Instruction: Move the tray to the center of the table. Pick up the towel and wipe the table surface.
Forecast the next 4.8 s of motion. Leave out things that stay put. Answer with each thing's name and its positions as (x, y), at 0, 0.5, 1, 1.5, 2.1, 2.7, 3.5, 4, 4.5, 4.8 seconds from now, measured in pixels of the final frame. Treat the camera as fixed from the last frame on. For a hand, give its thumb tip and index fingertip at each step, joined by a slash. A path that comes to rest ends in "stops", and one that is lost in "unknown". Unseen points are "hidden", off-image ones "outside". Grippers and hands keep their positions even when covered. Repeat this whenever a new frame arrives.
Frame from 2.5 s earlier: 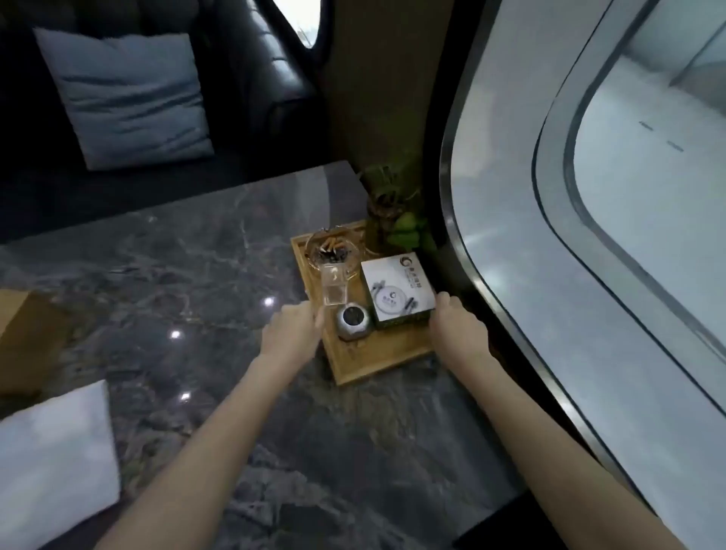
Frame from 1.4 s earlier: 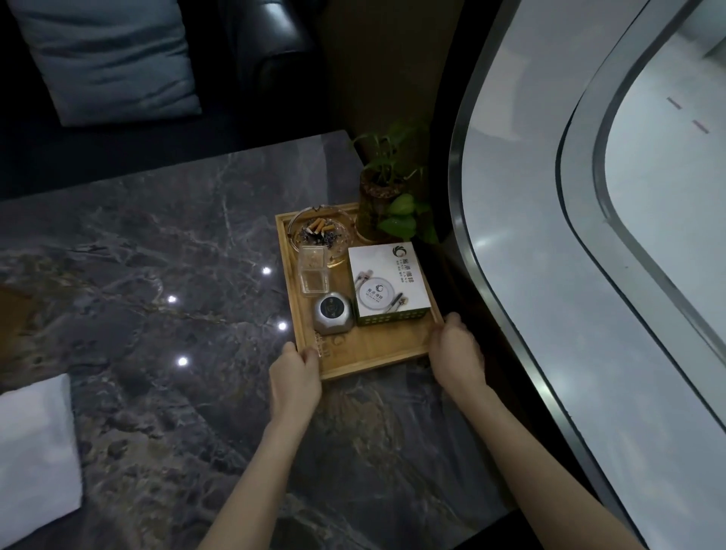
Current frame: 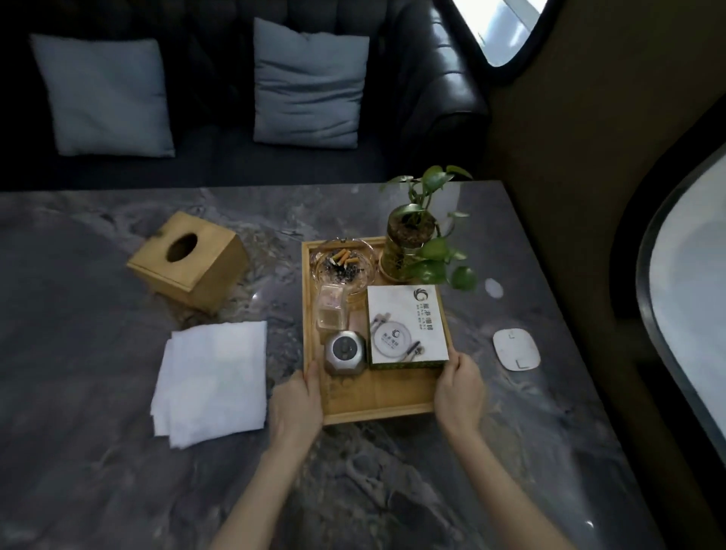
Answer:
wooden tray with plant and small items: (375, 328) (357, 352) stops
white folded towel: (212, 381) (212, 381) (212, 381) (212, 381) (212, 381) (220, 382) (316, 362) (481, 391) (562, 316) (570, 257)
left hand: (311, 355)/(315, 377) (294, 383)/(297, 405) (295, 386)/(282, 402) (275, 383)/(272, 403) (205, 387)/(155, 371) (208, 396)/(167, 383) (308, 364)/(300, 329) (458, 379)/(448, 362) (481, 327)/(472, 310) (469, 332)/(443, 310)
right hand: (456, 351)/(445, 361) (436, 374)/(429, 383) (426, 374)/(433, 389) (404, 340)/(408, 357) (244, 345)/(248, 316) (242, 360)/(234, 338) (359, 335)/(323, 345) (535, 370)/(483, 374) (602, 285)/(566, 293) (576, 233)/(565, 232)

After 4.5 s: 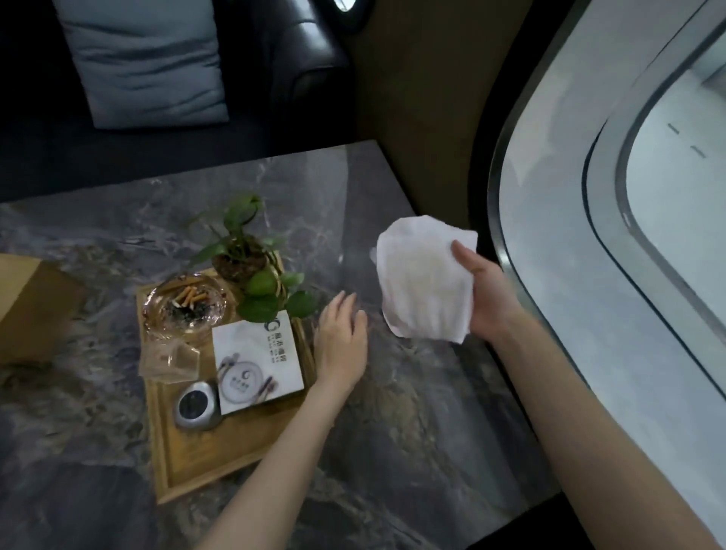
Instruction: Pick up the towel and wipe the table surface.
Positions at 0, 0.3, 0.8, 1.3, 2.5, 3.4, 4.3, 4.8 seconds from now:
white folded towel: (425, 280) (431, 213) (383, 257) (393, 225) (381, 243) (431, 314) (168, 510) (24, 489)
left hand: (358, 307)/(350, 289) (355, 310)/(328, 292) (355, 318)/(329, 301) (355, 317)/(327, 298) (357, 317)/(329, 301) (402, 314)/(380, 286) (94, 479)/(90, 449) outside
right hand: (451, 242)/(421, 257) (427, 191)/(423, 190) (346, 266)/(366, 235) (362, 236)/(377, 204) (356, 256)/(351, 230) (470, 288)/(431, 280) (207, 454)/(176, 458) (82, 463)/(60, 415)

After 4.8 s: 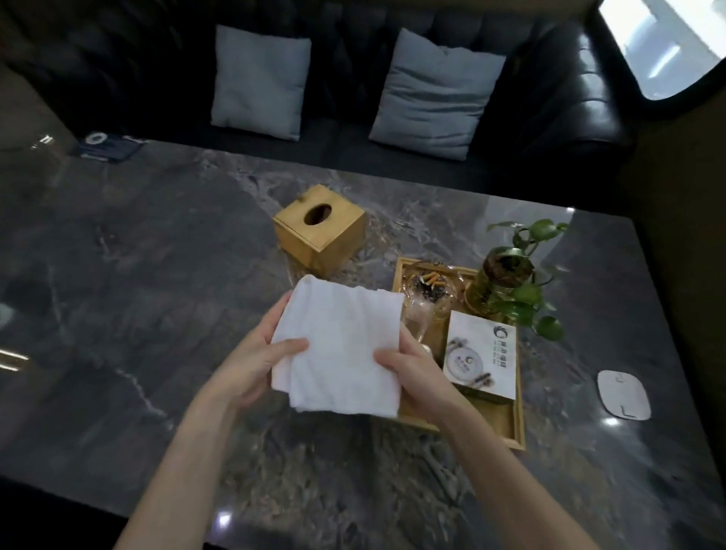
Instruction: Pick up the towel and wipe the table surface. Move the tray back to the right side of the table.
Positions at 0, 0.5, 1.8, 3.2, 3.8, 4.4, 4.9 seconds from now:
wooden tray with plant and small items: (455, 348) (455, 348) (455, 348) (455, 346) (459, 343) (588, 307) (632, 383)
white folded towel: (339, 347) (323, 362) (316, 362) stops
left hand: (318, 334)/(310, 291) (301, 352)/(281, 325) (370, 318)/(380, 331) (391, 352)/(388, 370) (395, 344)/(391, 369) (518, 307)/(523, 345) (561, 380)/(557, 412)
right hand: (374, 352)/(369, 314) (345, 374)/(364, 335) (390, 336)/(380, 329) (526, 400)/(521, 401) (536, 374)/(522, 402) (695, 356)/(667, 382) outside

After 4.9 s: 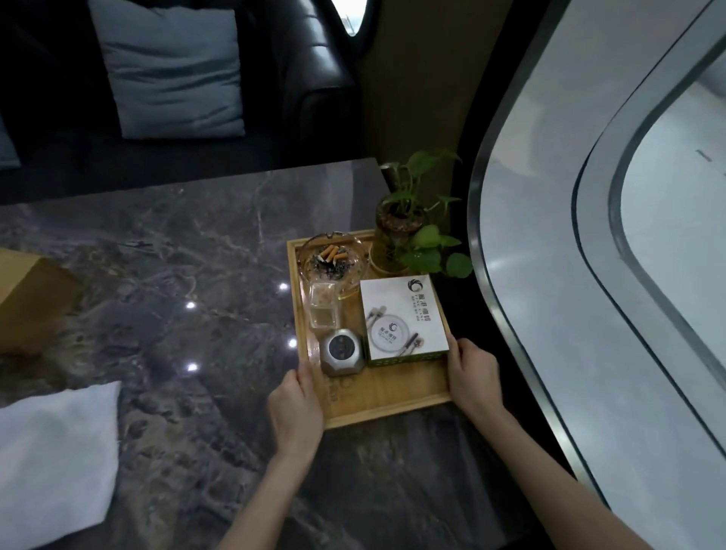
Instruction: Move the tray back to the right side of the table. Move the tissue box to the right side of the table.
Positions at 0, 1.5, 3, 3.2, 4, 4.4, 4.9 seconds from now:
wooden tray with plant and small items: (372, 324) (381, 350) (385, 306) (384, 297) (378, 284) stops
left hand: (302, 357)/(316, 385) (330, 383)/(319, 397) (374, 382)/(327, 340) (373, 371)/(328, 330) (363, 353)/(325, 315) (278, 338)/(275, 356) outside/(12, 271)
right hand: (449, 332)/(452, 360) (476, 381)/(468, 382) (430, 382)/(459, 345) (426, 369)/(457, 334) (415, 352)/(445, 325) (322, 337)/(332, 352) (97, 246)/(121, 258)

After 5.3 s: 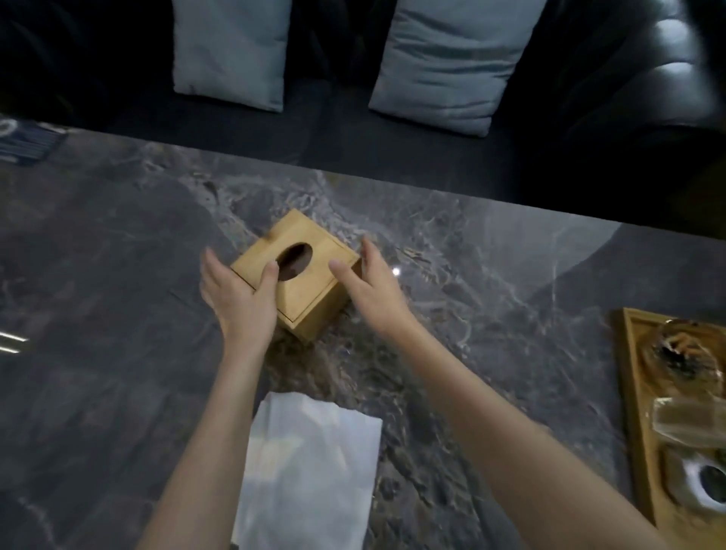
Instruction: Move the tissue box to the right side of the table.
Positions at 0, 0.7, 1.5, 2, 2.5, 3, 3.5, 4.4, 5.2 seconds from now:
wooden tissue box: (298, 272) (307, 266) (438, 300) (574, 459) outside outside outside outside outside
left hand: (270, 261)/(205, 247) (277, 262)/(251, 266) (463, 374)/(410, 333) outside/(609, 542) outside outside outside outside outside
right hand: (328, 258)/(357, 236) (342, 269)/(358, 254) (612, 461)/(599, 405) outside outside outside outside outside outside

